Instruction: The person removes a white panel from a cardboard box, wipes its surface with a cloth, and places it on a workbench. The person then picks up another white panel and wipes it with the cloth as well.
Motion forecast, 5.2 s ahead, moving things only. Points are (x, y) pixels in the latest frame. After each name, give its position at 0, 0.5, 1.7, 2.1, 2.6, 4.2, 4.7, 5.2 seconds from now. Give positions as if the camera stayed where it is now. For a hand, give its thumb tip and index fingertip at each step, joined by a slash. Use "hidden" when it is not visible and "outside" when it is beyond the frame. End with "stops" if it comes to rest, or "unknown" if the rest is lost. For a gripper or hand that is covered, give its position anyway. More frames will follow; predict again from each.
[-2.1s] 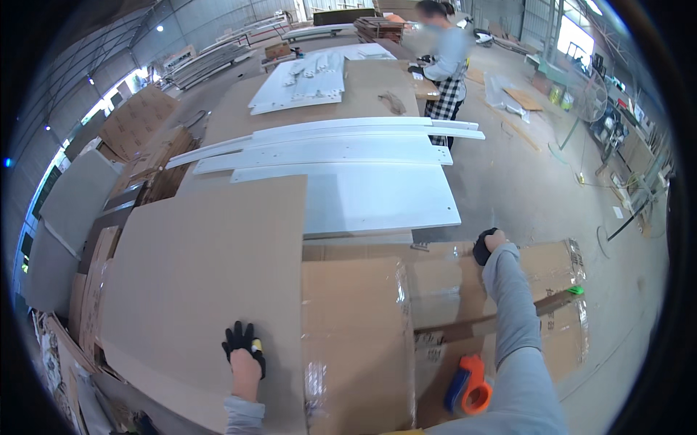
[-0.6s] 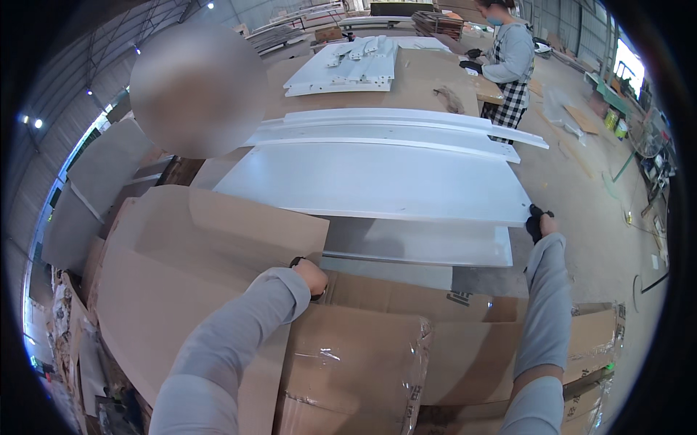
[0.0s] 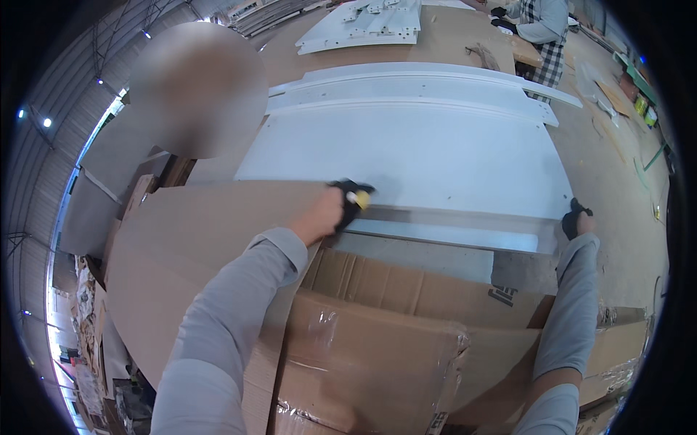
large white panel with drilled holes: (403, 158) (407, 127) (311, 216) (247, 286) (310, 236) (177, 362) (159, 380) (153, 378)
metal utility knife: hidden (599, 208) outside outside (548, 225) outside outside outside
flat brown cardboard sheet: (202, 288) (212, 249) (130, 265) stops
left hand: (349, 209)/(350, 202) (353, 157)/(356, 147) (185, 224)/(199, 232) (249, 429)/(259, 412) outside (148, 399)/(150, 400) outside outside
right hand: (576, 199)/(574, 207) (601, 181)/(597, 181) outside outside (530, 221)/(534, 229) outside outside outside

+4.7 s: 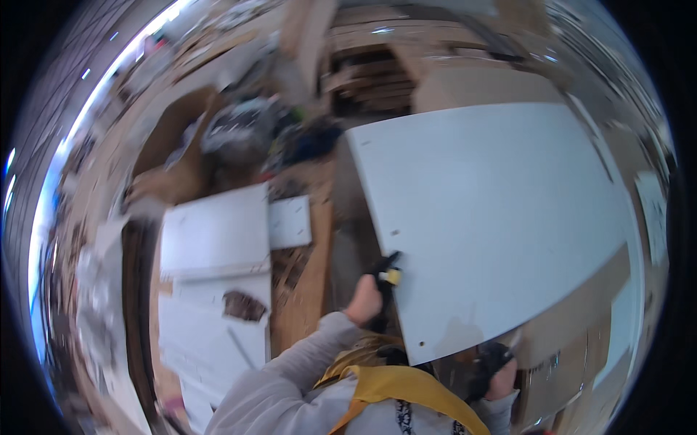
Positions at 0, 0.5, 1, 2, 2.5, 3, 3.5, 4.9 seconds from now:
large white panel with drilled holes: (495, 212) (487, 200) (487, 200) (487, 200) (487, 200) (501, 216) (502, 220) (493, 198)
brown wiping cloth: (244, 306) (244, 306) (247, 302) (384, 274) (589, 278) (560, 257) (421, 350) (621, 239)
metal utility knife: (507, 350) (433, 335) (457, 294) (469, 224) (659, 264) (576, 224) hidden hidden
left hand: (392, 272)/(396, 253) (377, 340)/(381, 319) (261, 314)/(260, 313) (369, 353)/(394, 340) (388, 284)/(394, 274) (384, 348)/(388, 346) (352, 332)/(364, 329) (335, 306)/(332, 304)
right hand: (490, 349)/(486, 347) (447, 339)/(428, 345) (452, 298)/(442, 286) (477, 270)/(454, 239) (651, 284)/(652, 260) (572, 249)/(575, 247) (443, 363)/(446, 349) (602, 249)/(606, 249)

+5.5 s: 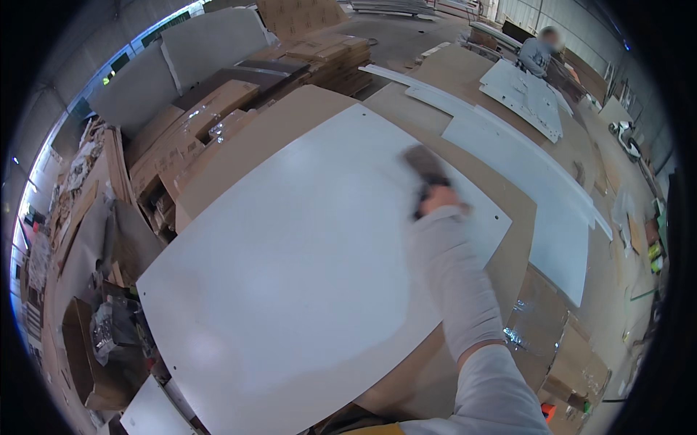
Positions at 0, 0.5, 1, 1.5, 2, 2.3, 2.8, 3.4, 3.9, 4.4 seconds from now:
large white panel with drilled holes: (316, 266) (316, 266) (316, 266) (316, 266) (310, 254) (305, 261) (297, 277) (289, 283) (285, 288) (266, 295)
brown wiping cloth: (429, 176) (530, 226) (395, 131) (347, 130) (166, 260) (184, 341) (162, 345) (455, 201) (249, 216) (179, 387)
metal utility knife: hidden (553, 225) (390, 113) (335, 119) (153, 255) (181, 339) (154, 315) (201, 259) (238, 221) (169, 372)
left hand: outside outside outside outside outside/(244, 424) outside/(248, 426) outside/(233, 424) outside/(234, 432) outside outside
right hand: (417, 208)/(420, 206) (538, 223)/(538, 212) (392, 131)/(402, 126) (342, 132)/(343, 125) (172, 253)/(173, 246) (193, 341)/(195, 333) (161, 331)/(155, 320) (456, 194)/(461, 194) (259, 231)/(263, 230) (194, 378)/(192, 371)

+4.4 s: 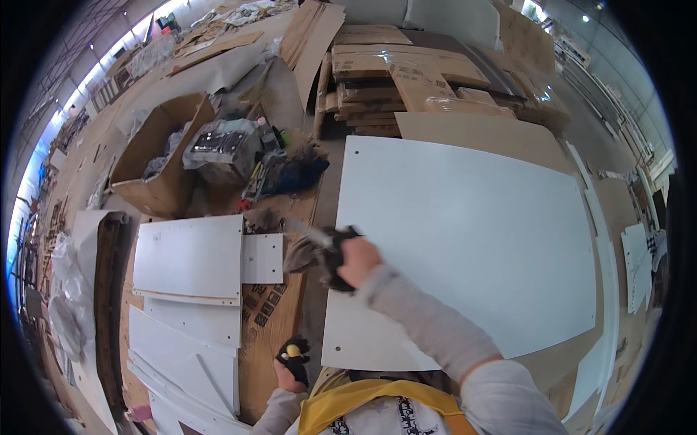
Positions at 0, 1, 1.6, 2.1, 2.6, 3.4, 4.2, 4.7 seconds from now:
brown wiping cloth: (311, 257) (299, 324) (396, 166) (389, 182) (356, 236) (353, 274) (444, 151) (474, 243)
metal utility knife: (317, 236) (315, 283) (388, 169) (380, 193) (368, 251) (361, 300) (437, 153) (516, 226)
left hand: (295, 348)/(297, 339) (228, 329)/(223, 315) (343, 350)/(347, 340) (341, 349)/(343, 339) (343, 352)/(344, 342) (340, 348)/(343, 343) (317, 358)/(329, 357) (318, 358)/(333, 350)
right hand: (346, 262)/(348, 254) (333, 323)/(338, 310) (405, 194)/(405, 190) (400, 212)/(402, 205) (390, 233)/(390, 226) (389, 281)/(388, 273) (433, 160)/(432, 151) (500, 252)/(491, 250)

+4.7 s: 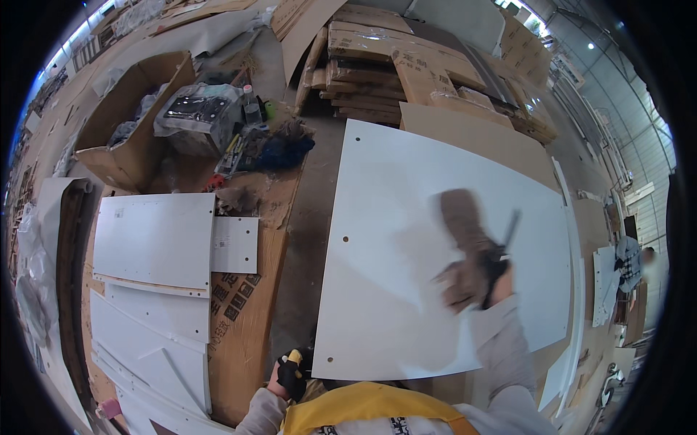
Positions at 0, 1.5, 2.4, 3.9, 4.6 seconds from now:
brown wiping cloth: (465, 250) (335, 331) (460, 304) (552, 338) (371, 131)
metal utility knife: (509, 239) (330, 339) hidden (560, 326) (365, 134)
left hand: (299, 360)/(314, 351) (248, 282)/(256, 273) (416, 264)/(421, 249) (304, 278)/(312, 269) (291, 370)/(301, 367)
right hand: (490, 263)/(481, 259) (375, 334)/(376, 334) (491, 328)/(490, 328) (554, 330)/(553, 334) (389, 155)/(389, 155)

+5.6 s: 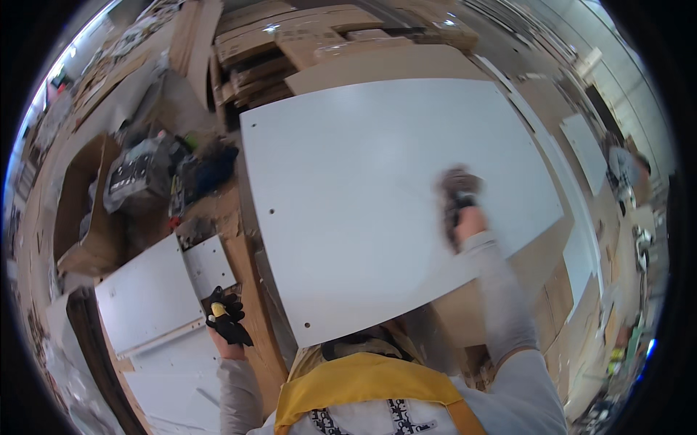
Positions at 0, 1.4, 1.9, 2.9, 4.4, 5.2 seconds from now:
brown wiping cloth: (456, 198) (362, 225) (434, 235) (286, 317) (307, 357) (284, 373)
metal utility knife: (457, 196) (461, 210) (501, 209) (314, 235) (312, 267) (502, 256)
left hand: (220, 305)/(221, 291) (397, 264)/(392, 261) (439, 282)/(437, 279) (281, 285)/(283, 272) (311, 356)/(311, 338) (274, 343)/(280, 335)
right hand: (457, 222)/(458, 219) (467, 238)/(467, 243) (498, 237)/(499, 220) (346, 249)/(347, 248) (349, 283)/(352, 283) (503, 270)/(502, 262)

